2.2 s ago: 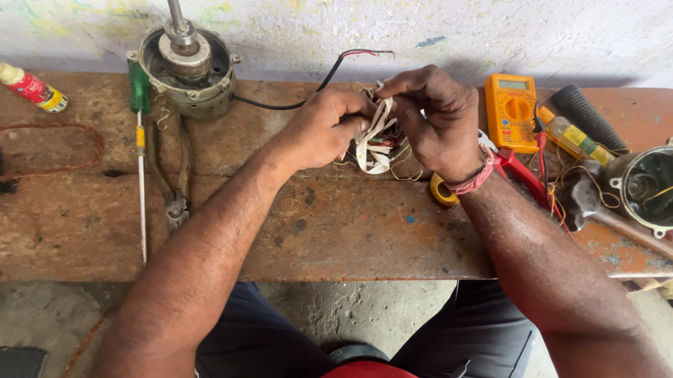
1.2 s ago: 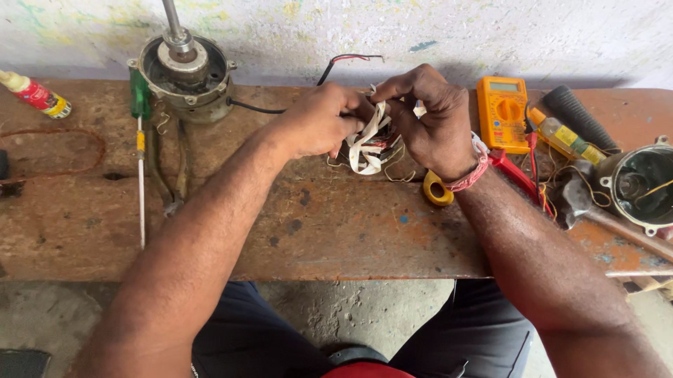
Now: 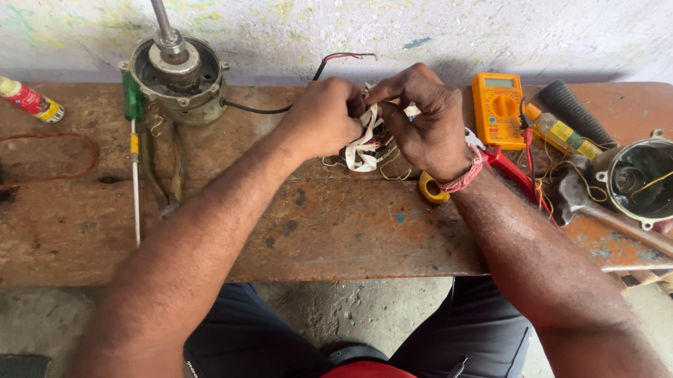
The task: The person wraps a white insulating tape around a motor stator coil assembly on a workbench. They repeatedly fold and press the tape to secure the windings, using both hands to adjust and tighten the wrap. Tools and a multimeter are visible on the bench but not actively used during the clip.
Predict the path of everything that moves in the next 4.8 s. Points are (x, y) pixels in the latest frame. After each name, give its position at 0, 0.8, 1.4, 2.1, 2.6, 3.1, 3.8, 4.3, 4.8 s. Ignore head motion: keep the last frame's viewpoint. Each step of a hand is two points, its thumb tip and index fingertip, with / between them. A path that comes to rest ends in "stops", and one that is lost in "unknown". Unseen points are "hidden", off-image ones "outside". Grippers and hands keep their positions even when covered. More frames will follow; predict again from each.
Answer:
white cloth insulating tape: (364, 136) (362, 135) (352, 140) (352, 182) (355, 176) (373, 115) (366, 146) (369, 136) (365, 140)
left hand: (359, 125)/(360, 114) (350, 127)/(355, 124) (353, 130)/(358, 123) (347, 174)/(353, 167) (343, 168)/(351, 162) (338, 167)/(344, 157) (324, 142)/(334, 123) (354, 152)/(353, 135) (351, 149)/(348, 141)
right hand: (382, 106)/(376, 99) (366, 140)/(375, 118) (367, 209)/(354, 209) (367, 164)/(360, 156) (377, 120)/(375, 118) (416, 102)/(403, 70) (373, 144)/(360, 141) (371, 129)/(371, 127) (361, 138)/(364, 141)

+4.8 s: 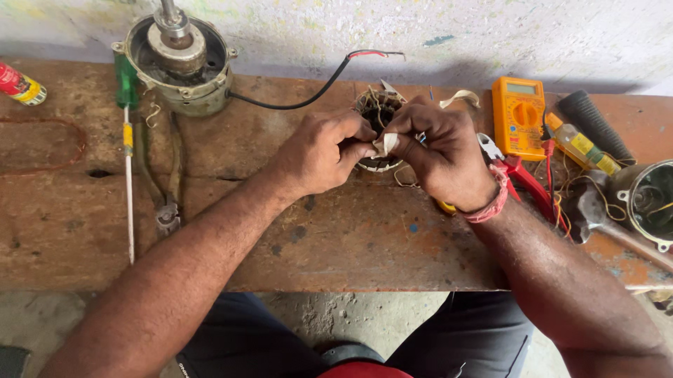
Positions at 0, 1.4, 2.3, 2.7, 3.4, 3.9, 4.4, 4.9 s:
white cloth insulating tape: (387, 144) (398, 127) (396, 110) (410, 105) (408, 95) (410, 106) (406, 108) (424, 99)
left hand: (370, 151)/(367, 142) (375, 158)/(369, 139) (373, 156)/(366, 138) (372, 158)/(367, 138) (372, 158)/(367, 139) (360, 148)/(351, 139) (370, 167)/(365, 164) (367, 169)/(357, 172)
right hand: (385, 142)/(388, 145) (420, 126)/(412, 106) (418, 73)/(434, 84) (449, 57)/(451, 68) (434, 34)/(449, 49) (458, 40)/(453, 61) (445, 59)/(443, 77) (494, 21)/(483, 47)

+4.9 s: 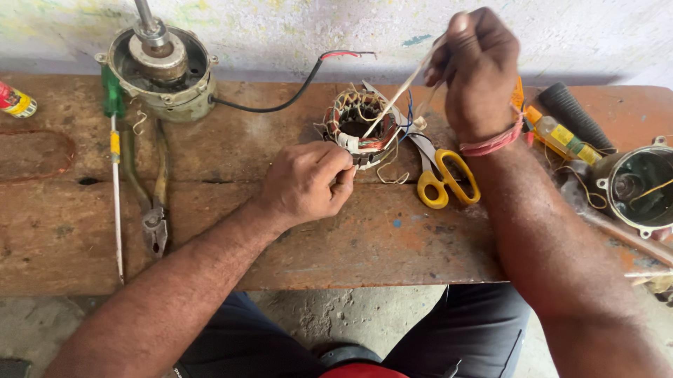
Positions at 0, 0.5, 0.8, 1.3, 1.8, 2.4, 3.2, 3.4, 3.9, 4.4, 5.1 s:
white cloth insulating tape: (397, 96) (408, 102) (415, 84) (416, 116) (401, 119) (392, 129) (397, 114) (426, 117) (402, 105) (399, 97) (462, 209)
left hand: (348, 168)/(337, 172) (371, 124)/(384, 101) (390, 84)/(385, 82) (373, 116)/(378, 82) (362, 127)/(363, 124) (360, 134)/(357, 130) (383, 103)/(376, 107) (416, 110)/(408, 111) (363, 129)/(360, 111) (355, 123)/(359, 110) (360, 114)/(362, 109)
right hand: (460, 15)/(452, 41) (450, 75)/(444, 92) (428, 99)/(427, 81) (383, 118)/(384, 113) (399, 123)/(388, 107) (392, 149)/(382, 112) (393, 132)/(391, 116) (385, 126)/(385, 119) (373, 113)/(381, 98) (377, 115)/(379, 92) (463, 228)/(453, 204)

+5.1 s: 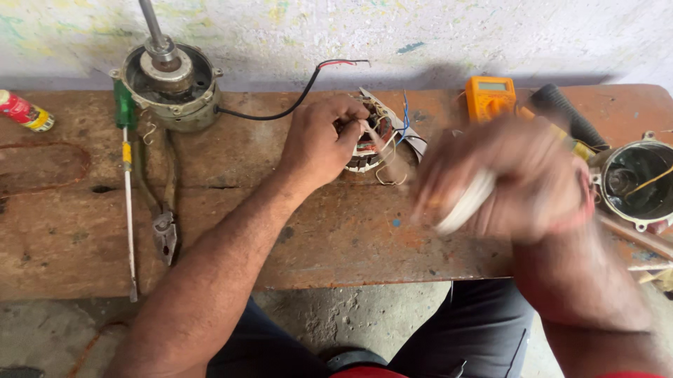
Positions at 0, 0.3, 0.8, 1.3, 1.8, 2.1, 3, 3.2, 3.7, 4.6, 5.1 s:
white cloth insulating tape: (457, 208) (349, 192) (372, 176) (382, 198) (384, 205) (362, 182) (414, 186) (388, 175) (385, 159) stops
left hand: (361, 122)/(364, 117) (361, 120)/(366, 114) (369, 123)/(370, 120) (361, 118)/(373, 109) (361, 121)/(367, 113) (366, 119)/(371, 111) (364, 156)/(368, 120) (362, 173)/(361, 135) (365, 174)/(353, 143) (361, 176)/(353, 138) (358, 174)/(349, 141)
right hand: (451, 220)/(442, 198) (392, 215)/(379, 234) (409, 107)/(418, 111) (406, 336)/(361, 333) (386, 134)/(396, 132) (378, 307)/(379, 291) (384, 122)/(388, 112) (381, 111)/(387, 104) (365, 90)/(376, 93) (370, 86)/(379, 92) (371, 84)/(380, 90)

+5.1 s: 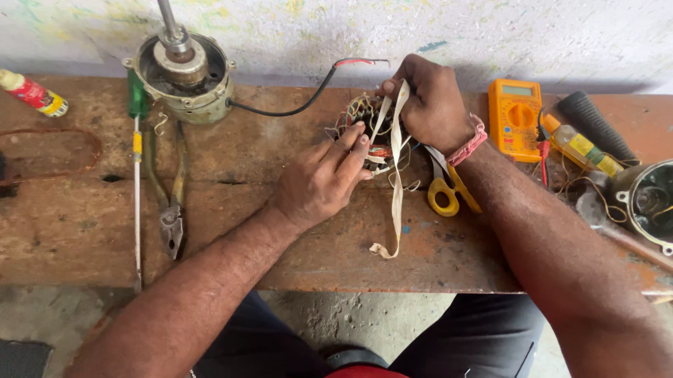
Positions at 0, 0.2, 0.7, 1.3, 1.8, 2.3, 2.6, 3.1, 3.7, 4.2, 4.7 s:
white cloth insulating tape: (397, 163) (399, 165) (398, 163) (399, 162) (400, 158) (399, 160) (397, 161) (407, 162) (422, 167) (426, 158) (422, 158)
left hand: (368, 175)/(361, 141) (367, 168)/(366, 139) (368, 157)/(371, 142) (359, 150)/(375, 137) (365, 158)/(378, 138) (365, 152)/(374, 140) (377, 179)/(374, 142) (360, 158)/(362, 130) (356, 127)/(366, 114) (375, 126)/(380, 121) (381, 128)/(387, 119)
right hand: (387, 82)/(395, 89) (389, 79)/(396, 88) (390, 82)/(397, 92) (393, 81)/(399, 90) (397, 80)/(401, 89) (393, 81)/(400, 89) (393, 82)/(400, 91) (399, 87)/(404, 85) (398, 114)/(400, 112) (405, 111)/(403, 107) (424, 115)/(406, 114)

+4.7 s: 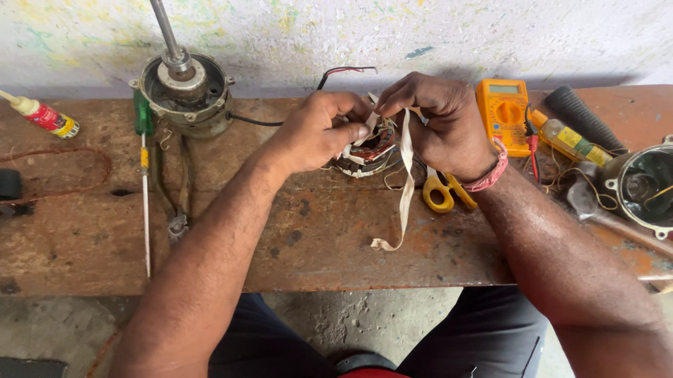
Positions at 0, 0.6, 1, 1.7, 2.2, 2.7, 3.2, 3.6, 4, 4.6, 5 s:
white cloth insulating tape: (407, 158) (415, 161) (422, 185) (400, 150) (374, 192) (347, 172) (347, 179) (345, 181) (357, 204) (362, 208) (362, 209)
left hand: (367, 132)/(373, 123) (366, 136)/(370, 130) (361, 160)/(363, 155) (354, 199)/(353, 189) (354, 194)/(346, 199) (350, 186)/(343, 196) (342, 177)/(343, 194) stops
right hand: (404, 116)/(386, 116) (396, 117)/(399, 127) (391, 183)/(392, 183) (517, 16)/(488, 64) (410, 114)/(396, 127) (354, 213)/(356, 202) (344, 219)/(364, 193) (351, 218)/(365, 217) (396, 197)/(406, 197) (393, 180)/(401, 185) (392, 179)/(399, 181)

